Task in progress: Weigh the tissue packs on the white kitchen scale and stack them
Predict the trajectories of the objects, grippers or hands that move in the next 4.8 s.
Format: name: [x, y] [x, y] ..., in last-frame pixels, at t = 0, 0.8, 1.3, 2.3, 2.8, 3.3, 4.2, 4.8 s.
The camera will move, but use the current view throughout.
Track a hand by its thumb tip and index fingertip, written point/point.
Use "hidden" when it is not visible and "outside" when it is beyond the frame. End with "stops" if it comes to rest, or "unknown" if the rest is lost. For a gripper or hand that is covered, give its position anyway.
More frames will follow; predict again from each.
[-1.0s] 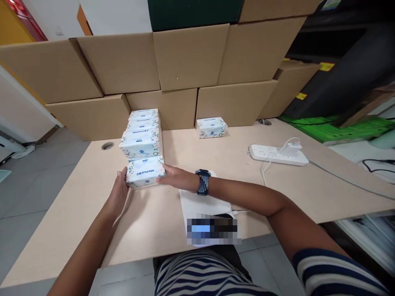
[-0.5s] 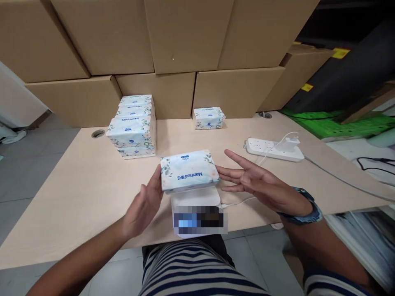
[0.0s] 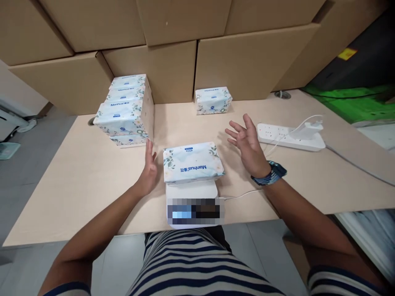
floral Manhua tissue pack: [193, 163] [193, 163] [193, 163] [226, 82] [212, 63] [207, 78] [211, 84] [211, 84]
left hand: [146, 167]/[149, 139] [152, 166]/[153, 141] [74, 165]/[86, 145] [158, 98]/[178, 54] unknown
right hand: [239, 134]/[243, 111] [226, 143]/[230, 127] [254, 151]/[261, 135] [325, 74]/[275, 54] [217, 59]/[235, 41] [214, 97]/[229, 61] [131, 147]/[157, 118] [135, 141]/[159, 117]

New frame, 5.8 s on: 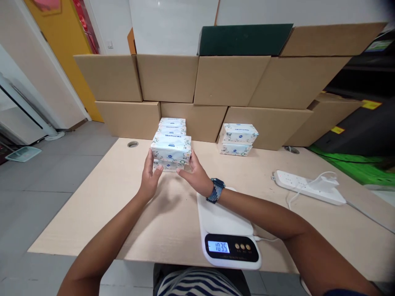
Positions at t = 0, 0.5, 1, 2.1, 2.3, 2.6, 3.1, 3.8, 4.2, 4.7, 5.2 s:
floral Manhua tissue pack: [171, 149] [224, 179] [231, 196] [232, 195] [233, 196] [232, 197] [232, 197] [232, 198] stops
left hand: [162, 164]/[152, 145] [192, 224]/[193, 192] [201, 219]/[209, 208] [203, 201]/[205, 191] [202, 201]/[203, 190] [199, 201]/[201, 191] [198, 197]/[198, 190] [194, 197]/[197, 190] [197, 196]/[198, 187] [187, 185]/[186, 173] [182, 184]/[187, 172]
right hand: [173, 167]/[186, 140] [245, 217]/[257, 188] [256, 218]/[254, 200] [261, 183]/[254, 171] [255, 185]/[249, 174] [251, 188]/[243, 176] [246, 197]/[236, 178] [243, 197]/[234, 188] [244, 198]/[235, 193] [280, 181]/[285, 164] [291, 180]/[266, 168]

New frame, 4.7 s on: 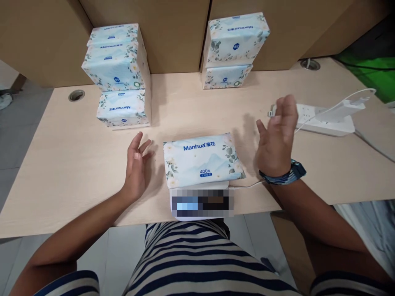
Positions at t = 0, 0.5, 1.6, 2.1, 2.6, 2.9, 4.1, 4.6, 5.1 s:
floral Manhua tissue pack: [202, 160] [202, 160] [202, 160] [200, 156] [231, 93] [223, 87] [218, 83] [233, 82] [233, 82]
floral Manhua tissue pack: [124, 109] [124, 109] [124, 109] [124, 109] [124, 109] [124, 109] [124, 109] [124, 109] [124, 125]
left hand: [136, 152]/[141, 134] [129, 153]/[142, 131] [135, 157]/[143, 133] [184, 203]/[172, 150] unknown
right hand: [269, 123]/[285, 92] [285, 119]/[254, 104] [272, 115]/[254, 105] [248, 174]/[245, 139] [232, 106]/[235, 85] [232, 100]/[221, 86] [214, 95]/[219, 86] [171, 103]/[182, 82] [156, 112]/[139, 115]

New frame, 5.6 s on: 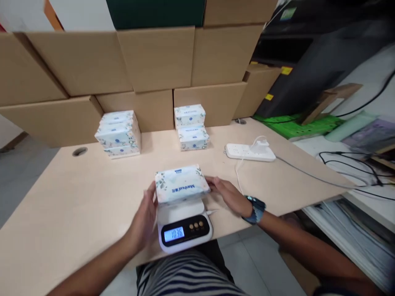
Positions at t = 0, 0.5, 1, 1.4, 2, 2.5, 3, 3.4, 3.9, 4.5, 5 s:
floral Manhua tissue pack: [181, 183] [184, 186] [181, 186] [181, 186] [181, 186] [199, 107] [193, 126] [195, 129] stops
floral Manhua tissue pack: [115, 134] [115, 134] [115, 134] [115, 134] [115, 134] [115, 134] [115, 134] [115, 134] [118, 139] [171, 183] [177, 183]
left hand: [144, 186]/[157, 174] [149, 184]/[155, 169] [138, 181]/[150, 166] [137, 179]/[149, 166] [108, 210]/[116, 187] [186, 117]/[173, 95] [180, 122]/[189, 122] [139, 127]/[143, 125] [94, 128]/[98, 124] [128, 199]/[141, 177] [143, 187]/[155, 170]
right hand: [215, 174]/[197, 172] [202, 163]/[194, 157] [220, 158]/[207, 151] [217, 160]/[207, 154] [234, 189]/[238, 175] [227, 109]/[224, 98] [197, 127]/[210, 118] [186, 135]/[207, 118] unknown

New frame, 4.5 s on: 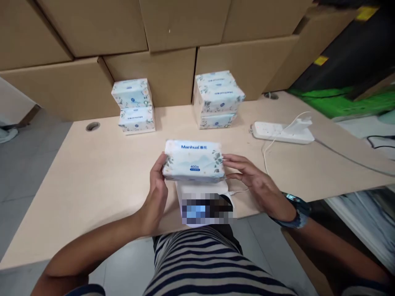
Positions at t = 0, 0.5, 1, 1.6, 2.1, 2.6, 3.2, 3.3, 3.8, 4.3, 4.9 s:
floral Manhua tissue pack: [193, 160] [197, 161] [202, 161] [202, 161] [204, 160] [204, 160] [205, 160] [205, 160] [208, 149] [219, 125] [224, 123]
left hand: [153, 175]/[163, 153] [166, 164]/[174, 147] [169, 170]/[177, 150] [166, 183]/[167, 144] [188, 197]/[170, 144] [190, 195]/[169, 144] [190, 191]/[169, 143] [190, 191]/[169, 143] [195, 177]/[176, 134] [217, 132]/[204, 118] [210, 117]/[203, 113]
right hand: [257, 175]/[226, 160] [233, 161]/[211, 144] [243, 163]/[218, 143] [232, 186]/[218, 134] [222, 188]/[221, 133] [222, 187]/[224, 132] [222, 186]/[221, 133] [222, 185]/[221, 133] [222, 170]/[226, 127] [227, 136]/[221, 129] [228, 135]/[223, 130]

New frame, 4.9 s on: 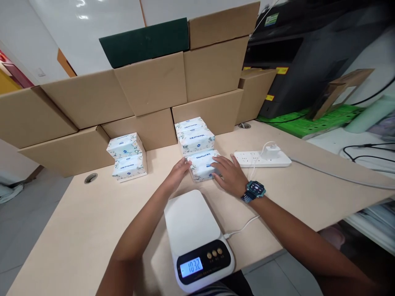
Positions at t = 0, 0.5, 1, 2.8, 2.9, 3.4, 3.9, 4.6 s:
floral Manhua tissue pack: [203, 165] [203, 165] [203, 165] [191, 192] stops
floral Manhua tissue pack: [129, 168] [129, 168] [129, 168] [98, 145] [77, 149] [200, 213] [197, 215] [199, 213]
left hand: [193, 159]/[189, 153] [192, 158]/[187, 151] [192, 161]/[189, 150] [65, 162]/[91, 154] [25, 183]/[56, 152] [174, 247]/[170, 218] [161, 223]/[164, 197] [168, 225]/[169, 196]

